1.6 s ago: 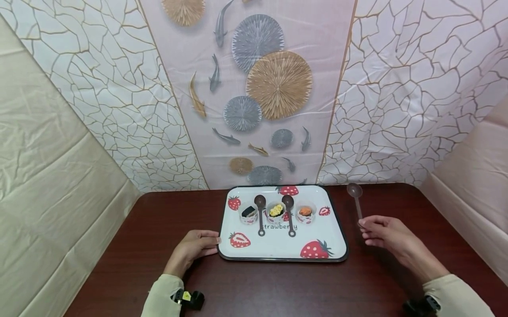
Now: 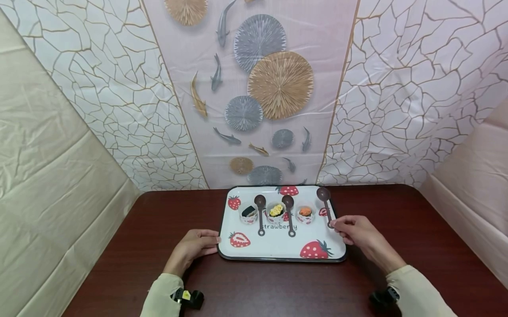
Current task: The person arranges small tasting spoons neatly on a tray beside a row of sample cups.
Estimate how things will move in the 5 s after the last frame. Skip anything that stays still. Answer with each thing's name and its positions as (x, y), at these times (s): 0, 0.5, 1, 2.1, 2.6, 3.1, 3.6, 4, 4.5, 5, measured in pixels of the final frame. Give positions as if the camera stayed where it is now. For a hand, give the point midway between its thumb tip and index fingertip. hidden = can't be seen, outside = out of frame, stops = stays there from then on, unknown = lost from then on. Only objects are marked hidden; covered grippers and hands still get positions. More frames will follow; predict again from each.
brown plastic tasting spoon: (326, 206) (320, 211) (316, 213) stops
right hand: (334, 225) (329, 228) (326, 230) (325, 230) (326, 230) (326, 231) (326, 232) (327, 232) (331, 229) unknown

